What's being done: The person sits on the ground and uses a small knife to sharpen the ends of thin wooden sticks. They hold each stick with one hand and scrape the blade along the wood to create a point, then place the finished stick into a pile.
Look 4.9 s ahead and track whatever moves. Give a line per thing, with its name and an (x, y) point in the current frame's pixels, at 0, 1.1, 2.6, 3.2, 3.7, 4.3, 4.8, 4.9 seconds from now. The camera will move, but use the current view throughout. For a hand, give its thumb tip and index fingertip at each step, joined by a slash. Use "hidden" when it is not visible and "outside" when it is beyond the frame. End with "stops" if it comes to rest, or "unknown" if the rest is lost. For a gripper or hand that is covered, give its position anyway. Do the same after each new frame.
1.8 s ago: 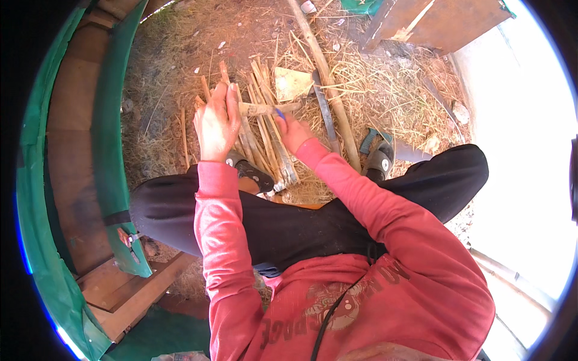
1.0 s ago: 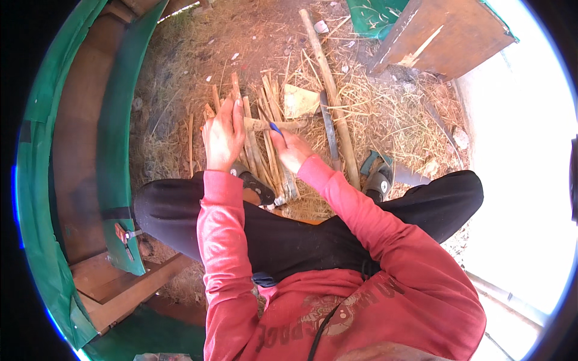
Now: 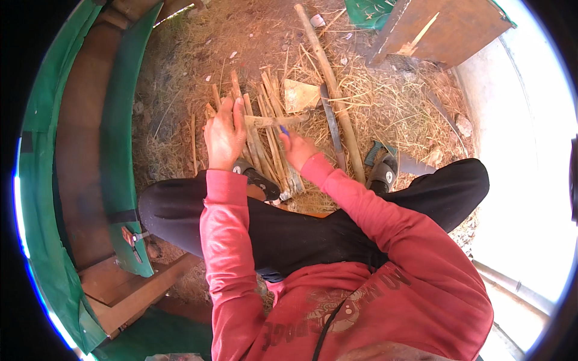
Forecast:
flat wooden stick: (269, 121) (270, 121) (269, 122) (274, 126) (276, 122) (281, 120) stops
small blue-handled knife: (284, 130) (288, 124) (282, 127) (269, 130) (294, 129) (301, 129) (293, 114) (267, 120)
left hand: (239, 100)/(235, 112) (247, 97)/(244, 108) (241, 101)/(234, 113) (240, 107)/(232, 119) (245, 98)/(237, 112) (256, 100)/(247, 114) (252, 94)/(243, 107) (248, 98)/(242, 111)
right hand: (281, 136)/(286, 135) (286, 131)/(293, 131) (279, 133)/(285, 132) (273, 136)/(280, 135) (291, 134)/(297, 133) (298, 135)/(306, 135) (291, 114)/(288, 120) (265, 124)/(270, 126)

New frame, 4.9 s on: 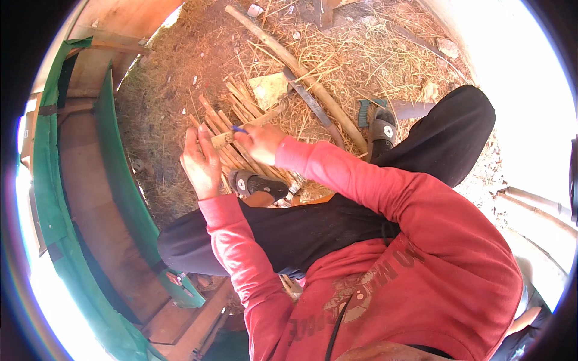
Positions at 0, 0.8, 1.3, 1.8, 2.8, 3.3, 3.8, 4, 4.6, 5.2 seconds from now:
flat wooden stick: (247, 127) (243, 133) (243, 125) (240, 129) (244, 125) (244, 128) (236, 129) stops
small blue-handled knife: (238, 130) (241, 140) (261, 124) (244, 136) (279, 122) (270, 118) (246, 122) (241, 140) (246, 135) (248, 133)
left hand: (202, 126)/(204, 139) (197, 135)/(200, 147) (202, 122)/(205, 137) (197, 130)/(199, 144) (206, 120)/(208, 134) (217, 120)/(219, 134) (213, 138)/(210, 139) (210, 148)/(207, 145) (219, 138)/(218, 137) (214, 140)/(211, 139)
right hand: (237, 136)/(245, 133) (243, 147)/(251, 143) (262, 134)/(266, 131) (245, 144)/(254, 139) (274, 127)/(282, 125) (272, 126)/(282, 122) (247, 129)/(252, 125) (245, 151)/(251, 140) (254, 144)/(258, 142) (250, 142)/(256, 135)

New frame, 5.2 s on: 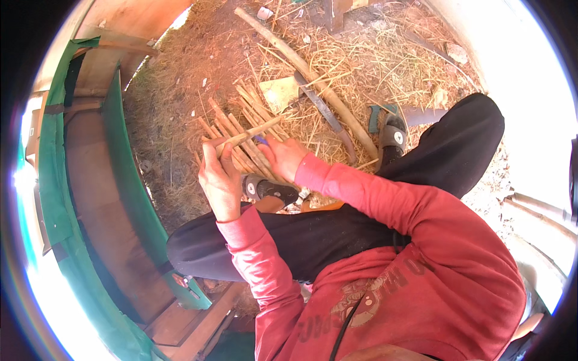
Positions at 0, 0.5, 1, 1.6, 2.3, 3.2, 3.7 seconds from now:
flat wooden stick: (249, 134) (253, 131) (252, 133) (254, 129) (262, 128) (255, 132) (247, 137)
small blue-handled knife: (260, 139) (271, 134) (272, 133) (283, 127) (296, 123) (273, 133) (263, 137)
left hand: (226, 146)/(224, 145) (230, 142)/(227, 142) (229, 144)/(225, 142) (232, 137)/(227, 136) (238, 136)/(234, 135) (228, 147)/(230, 146) (231, 146)/(230, 148)
right hand: (262, 148)/(268, 141) (274, 142)/(279, 133) (275, 140)/(281, 138) (282, 132)/(288, 129) (295, 126)/(300, 134) (271, 137)/(280, 135) (265, 145)/(270, 141)

